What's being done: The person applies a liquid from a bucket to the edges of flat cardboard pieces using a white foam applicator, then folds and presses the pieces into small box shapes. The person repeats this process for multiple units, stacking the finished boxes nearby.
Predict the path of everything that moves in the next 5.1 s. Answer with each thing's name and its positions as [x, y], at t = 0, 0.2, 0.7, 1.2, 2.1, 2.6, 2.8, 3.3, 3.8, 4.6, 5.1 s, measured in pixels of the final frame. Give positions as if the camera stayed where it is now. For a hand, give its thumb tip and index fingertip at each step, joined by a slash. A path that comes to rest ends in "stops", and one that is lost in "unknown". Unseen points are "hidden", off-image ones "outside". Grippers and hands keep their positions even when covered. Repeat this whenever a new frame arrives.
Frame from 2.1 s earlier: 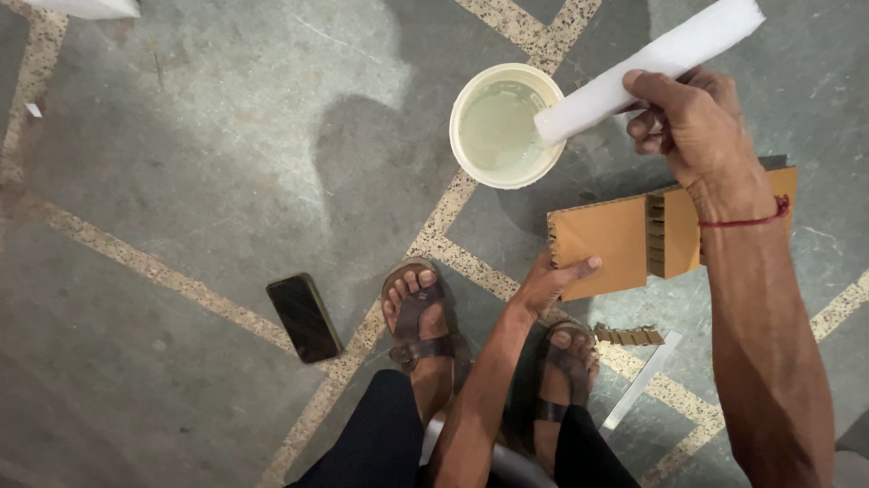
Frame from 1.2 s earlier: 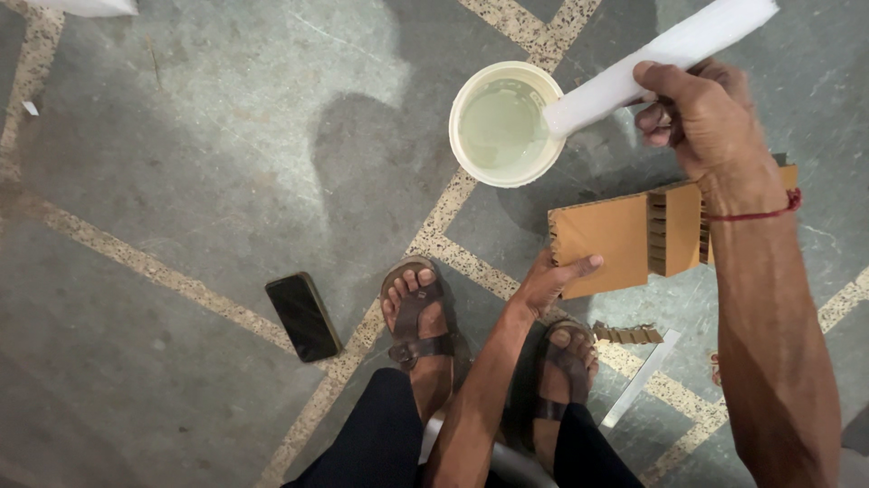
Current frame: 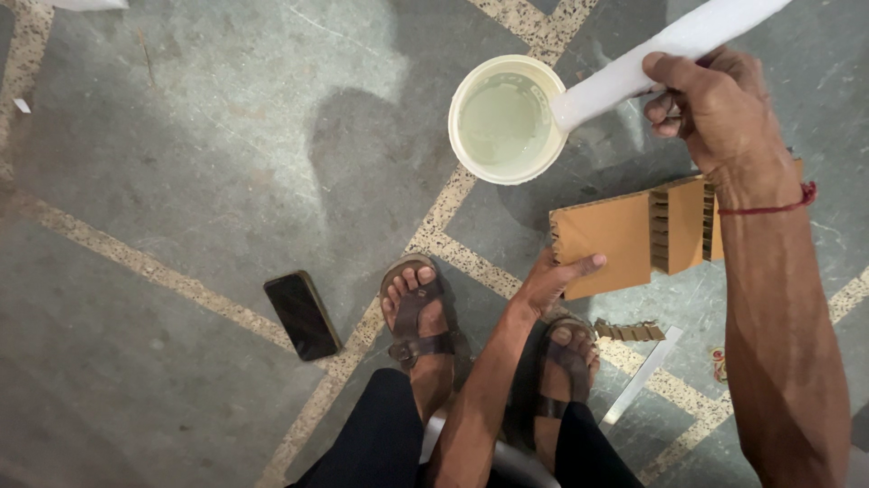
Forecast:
white foam applicator strip: [672, 54] [692, 64] [806, 279] [734, 352] [752, 283] [698, 359] [714, 379] [761, 260] [702, 348] [724, 326] [699, 292]
three-panel honeycomb cardboard piece: [680, 226] [681, 225] [684, 230] [672, 242] [644, 268] [642, 262] [637, 253] [611, 260] [632, 248] [652, 229] [635, 225]
left hand: [600, 259]/[600, 241] [601, 259]/[601, 241] [577, 270]/[581, 251] [555, 276]/[564, 260] [544, 287]/[553, 272] [529, 284]/[536, 271] [517, 279]/[525, 261] [523, 277]/[530, 262] [516, 273]/[524, 251] [638, 250]/[648, 188] [605, 259]/[628, 198]
right hand: [656, 64]/[652, 66] [677, 86]/[675, 80] [821, 288]/[793, 263] [691, 339]/[714, 330] [709, 272]/[736, 265] [655, 364]/[705, 338] [674, 374]/[701, 359] [705, 265]/[742, 242] [667, 359]/[683, 338] [692, 311]/[714, 300] [677, 275]/[687, 266]

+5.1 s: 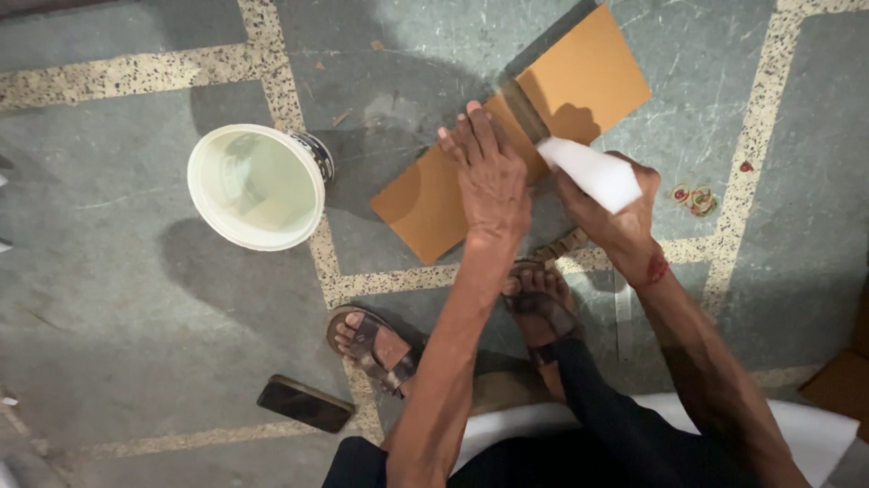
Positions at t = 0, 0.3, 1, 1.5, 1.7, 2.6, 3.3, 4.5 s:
white foam applicator strip: [589, 171] [570, 147] [601, 130] [610, 139] [635, 192] [671, 126] [680, 103] [746, 194]
three-panel honeycomb cardboard piece: [511, 134] [511, 133] [513, 138] [520, 155] [517, 153] [526, 162] [530, 163] [510, 151]
left hand: [511, 182]/[482, 117] [505, 168]/[486, 130] [502, 192]/[485, 115] [515, 198]/[498, 130] [527, 203]/[492, 130] [530, 216]/[498, 145] [533, 212]/[501, 144] [534, 205]/[457, 127]
right hand: [561, 168]/[561, 155] [543, 143]/[547, 129] [555, 134]/[565, 114] [574, 142]/[578, 123] [603, 190]/[609, 172] [606, 140]/[631, 105] [615, 126]/[631, 88] [665, 204]/[680, 172]

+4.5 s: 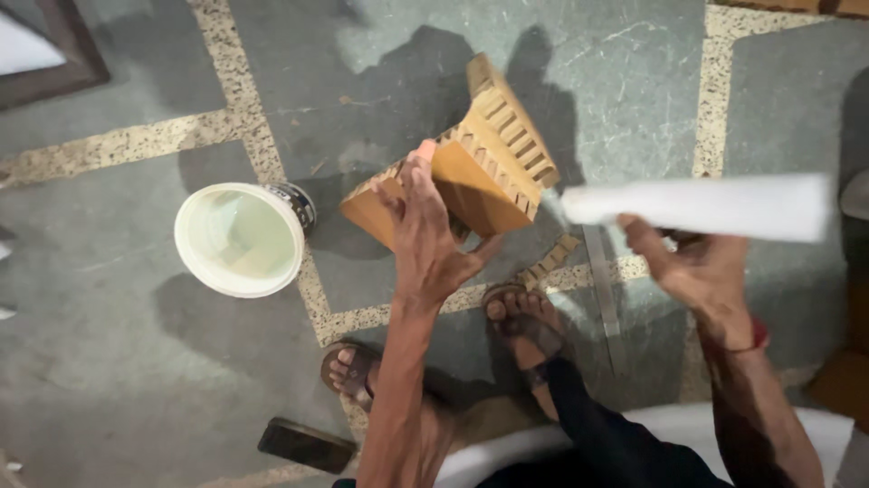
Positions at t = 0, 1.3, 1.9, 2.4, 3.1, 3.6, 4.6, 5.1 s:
white foam applicator strip: [698, 206] [649, 203] [574, 167] [557, 163] [525, 63] [525, 63] [520, 64] [595, 92]
three-panel honeycomb cardboard piece: [475, 184] [451, 183] [472, 153] stops
left hand: [507, 232]/[420, 168] [471, 224]/[422, 132] [484, 204]/[449, 117] [488, 202]/[450, 116] [478, 199]/[449, 115] [469, 189]/[448, 112] stops
right hand: [625, 222]/[636, 190] [597, 216]/[605, 198] [544, 166]/[533, 150] [529, 155]/[535, 146] [502, 90]/[533, 53] [505, 101]/[522, 83] [499, 101]/[516, 90] [544, 131]/[550, 98]

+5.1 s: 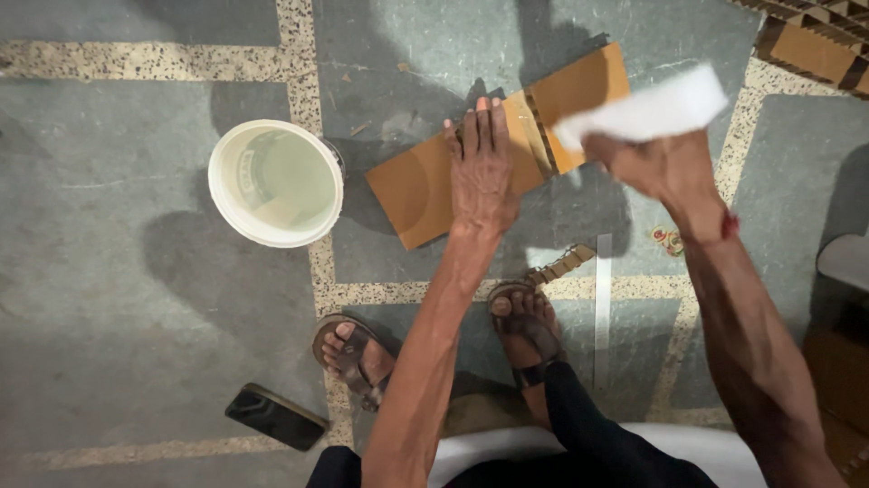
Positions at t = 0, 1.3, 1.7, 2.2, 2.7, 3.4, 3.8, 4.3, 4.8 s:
white foam applicator strip: [644, 113] [597, 90] [608, 50] [611, 154] [684, 216] [361, 153] [326, 120] [294, 88] [284, 119]
three-panel honeycomb cardboard piece: [505, 144] [506, 147] [506, 147] [507, 146] [506, 147] [556, 122] [564, 128] [549, 157] [551, 158]
left hand: [495, 186]/[493, 103] [501, 192]/[490, 106] [505, 193]/[490, 106] [503, 195]/[488, 107] [485, 251]/[408, 160] [505, 217]/[479, 171] [499, 205]/[484, 159] [494, 209]/[474, 145] [496, 212]/[477, 147]
right hand: [586, 140]/[597, 110] [567, 116]/[590, 75] [563, 72]/[590, 35] [574, 169]/[607, 142] [617, 211]/[629, 193] [338, 172]/[324, 162] [312, 162]/[307, 81] [297, 150]/[282, 131] [285, 157]/[257, 149]

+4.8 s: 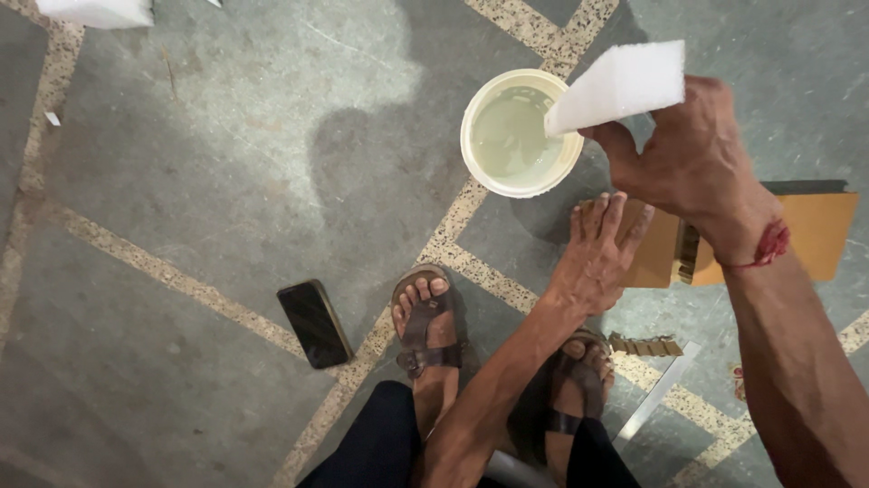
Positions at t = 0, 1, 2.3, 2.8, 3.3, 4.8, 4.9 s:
white foam applicator strip: [614, 88] [664, 110] [764, 346] [702, 315] [688, 296] [729, 232] [717, 265]
three-panel honeycomb cardboard piece: [703, 252] [711, 252] [707, 236] [709, 236] [708, 236] [713, 217] [711, 227]
left hand: [613, 268]/[644, 206] [611, 262]/[642, 202] [605, 274]/[622, 209] [602, 273]/[624, 212] [592, 261]/[628, 209] [603, 275]/[627, 212] [605, 270]/[628, 210]
right hand: [578, 116]/[568, 97] [661, 122]/[642, 88] [709, 328]/[736, 317] [655, 295]/[676, 285] [660, 266]/[667, 268] [666, 224]/[682, 220] [663, 256]/[679, 252]

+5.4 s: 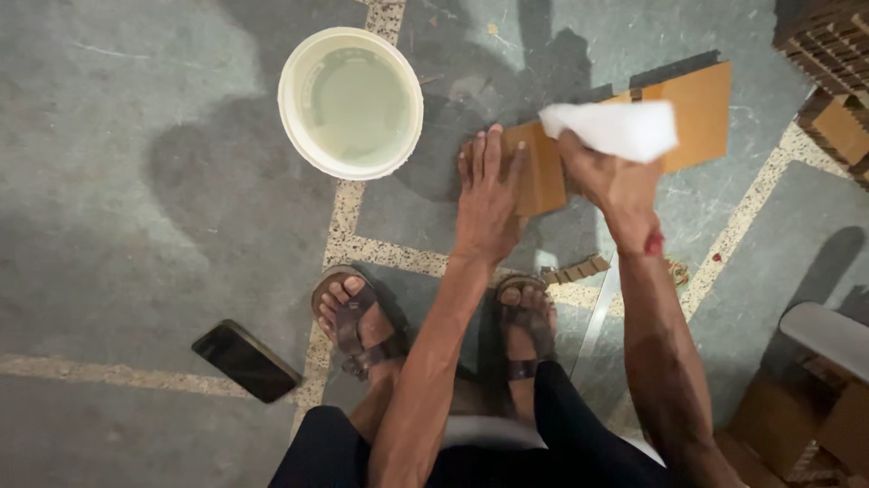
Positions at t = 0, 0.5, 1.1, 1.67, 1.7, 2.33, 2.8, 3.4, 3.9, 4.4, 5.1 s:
white foam applicator strip: [610, 129] [638, 225] [465, 55] stops
three-panel honeycomb cardboard piece: [603, 136] [601, 146] [605, 137] [595, 146] [595, 146] [592, 146] [592, 146] [605, 136] [596, 173] [588, 171] [590, 163]
left hand: [522, 210]/[520, 143] [529, 195]/[520, 141] [522, 219]/[513, 155] [525, 208]/[513, 144] [526, 205]/[514, 144] [518, 222]/[490, 144] [522, 185]/[475, 174] [601, 177]/[569, 122] [582, 172]/[582, 103] [575, 161]/[579, 99] [573, 159]/[583, 96]
right hand: [568, 134]/[575, 121] [583, 237]/[586, 217] [464, 67]/[455, 94] [678, 141]/[718, 119] [678, 143]/[724, 119] [633, 152]/[644, 115] [629, 146]/[639, 115] [626, 157]/[630, 124] [595, 196]/[607, 175] [592, 192]/[601, 183] [591, 187]/[605, 173]

